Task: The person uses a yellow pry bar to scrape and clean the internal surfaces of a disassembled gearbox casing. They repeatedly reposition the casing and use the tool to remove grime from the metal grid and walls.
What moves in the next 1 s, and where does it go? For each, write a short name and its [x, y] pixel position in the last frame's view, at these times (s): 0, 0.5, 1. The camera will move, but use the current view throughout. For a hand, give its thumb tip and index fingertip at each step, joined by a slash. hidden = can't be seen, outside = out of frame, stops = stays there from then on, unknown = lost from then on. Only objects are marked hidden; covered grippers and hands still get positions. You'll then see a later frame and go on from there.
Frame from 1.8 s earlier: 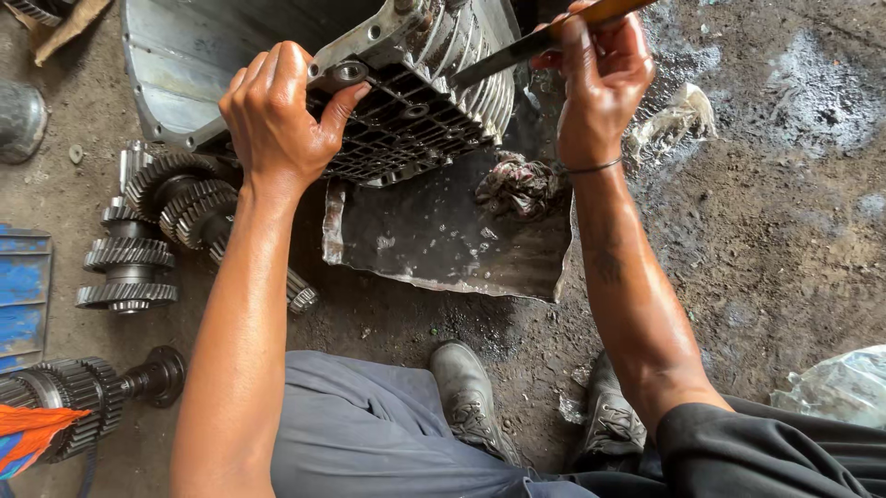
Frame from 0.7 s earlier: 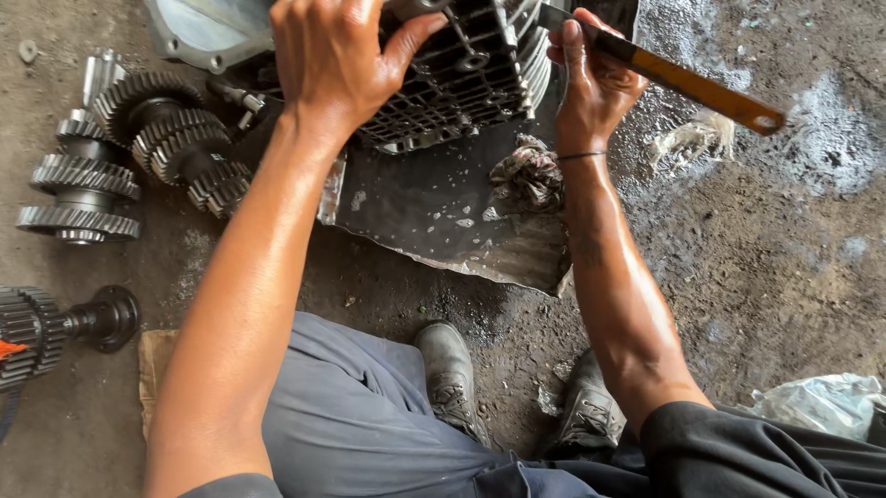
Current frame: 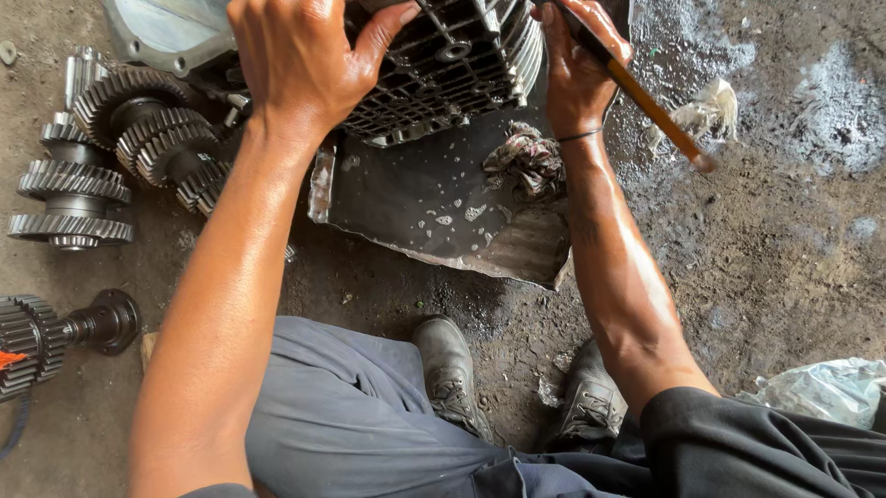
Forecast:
yellow and black flat scraper blade: [630, 86] [608, 102] [606, 125]
right hand: [547, 6]/outside [545, 13]/[550, 6] [547, 22]/[547, 17]

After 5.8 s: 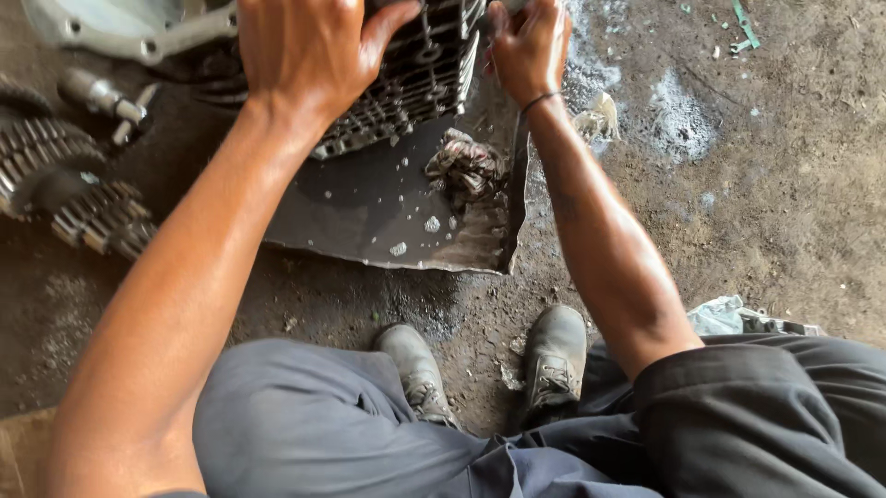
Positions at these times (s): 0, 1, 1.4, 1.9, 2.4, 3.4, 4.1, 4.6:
yellow and black flat scraper blade: [518, 8] [540, 26] [556, 64] [525, 100] [518, 117] [530, 106] [535, 87] [533, 41]
right hand: [489, 9]/[492, 28] [494, 5]/[489, 5] [489, 3]/outside [487, 3]/outside [483, 19]/[490, 10] [472, 26]/[469, 25] [483, 49]/[493, 44] [513, 53]/[512, 63]

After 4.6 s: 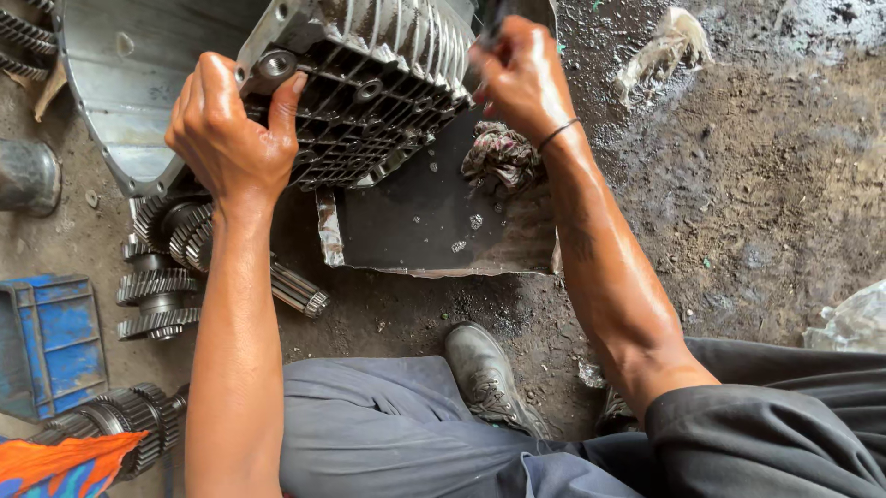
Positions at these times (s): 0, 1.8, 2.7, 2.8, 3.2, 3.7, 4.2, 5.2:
yellow and black flat scraper blade: [496, 19] [437, 30] outside outside [451, 5] outside outside outside
ribbed metal gearbox casing: [291, 62] [285, 127] [275, 95] [276, 88] [279, 81] [273, 71] [270, 66] [279, 62]
left hand: [300, 86]/[243, 94] [302, 96]/[266, 92] [305, 87]/[250, 89] [304, 86]/[249, 91] [309, 85]/[254, 96] [305, 89]/[251, 98] [306, 83]/[250, 96] [308, 80]/[254, 90]
right hand: [476, 47]/[484, 53] [404, 35]/[421, 49] [431, 23]/[451, 40] [434, 20]/[453, 39] [423, 23]/[436, 33] [432, 6]/[440, 21] [432, 7]/[444, 26] outside

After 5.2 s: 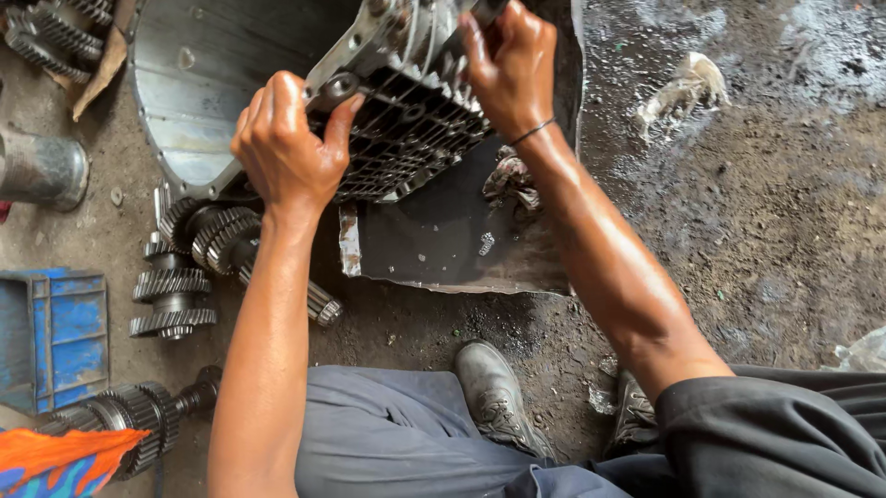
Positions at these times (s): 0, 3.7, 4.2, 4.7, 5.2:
yellow and black flat scraper blade: [485, 11] outside outside outside outside
ribbed metal gearbox casing: [336, 76] hidden hidden hidden [316, 135]
right hand: [464, 16]/[483, 29] [415, 10]/[436, 22] [435, 7]/[435, 34] [427, 30]/[440, 44] [430, 45]/[442, 32]

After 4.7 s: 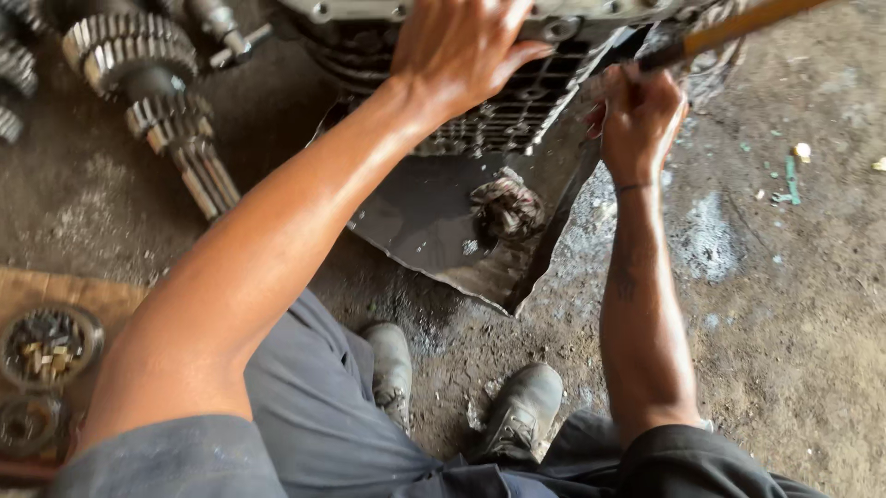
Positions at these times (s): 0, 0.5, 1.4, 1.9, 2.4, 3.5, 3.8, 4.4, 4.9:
yellow and black flat scraper blade: [713, 35] [725, 117] [689, 41] [699, 44] [731, 86] [612, 185] [591, 186] [592, 184] [586, 181]
ribbed metal gearbox casing: hidden [498, 51] [494, 61] [498, 61] [498, 60] [565, 31] [562, 27] [564, 19] [576, 18]
right hand: [626, 65]/[619, 81] [620, 76]/[630, 75] [620, 60]/[619, 62] [617, 60]/[617, 60] [617, 70]/[624, 69] [607, 93]/[601, 100] [610, 92]/[603, 98] [601, 93]/[596, 100] [597, 98]/[594, 103]

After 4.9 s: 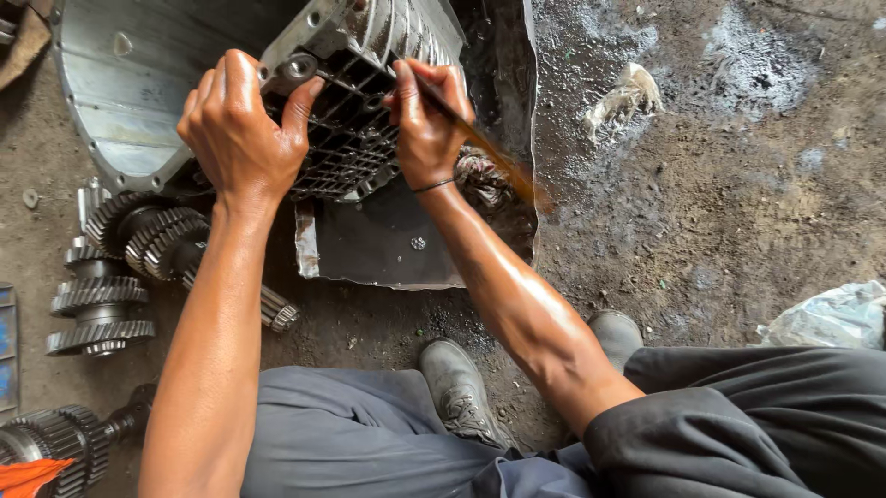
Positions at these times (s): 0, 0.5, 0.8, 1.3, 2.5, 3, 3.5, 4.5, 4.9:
yellow and black flat scraper blade: [475, 137] [477, 153] [491, 126] [498, 103] [491, 96] [457, 127] [446, 16] [499, 75] [487, 109]
ribbed metal gearbox casing: [287, 69] [292, 65] [299, 58] [315, 43] [312, 43] [309, 51] [305, 61] stops
left hand: [317, 88]/[264, 89] [325, 85]/[267, 87] [322, 79]/[265, 80] [311, 71]/[249, 71] [309, 68]/[250, 80] [301, 82]/[247, 90] [299, 87]/[244, 97] [300, 80]/[243, 89] [299, 83]/[241, 88]
right hand: [408, 69]/[413, 72] [416, 65]/[420, 77] [416, 57]/[419, 65] [412, 37]/[413, 49] [406, 45]/[413, 41] [409, 45]/[411, 25] [416, 25]/[415, 8] [410, 44]/[406, 23] [411, 23]/[411, 3]

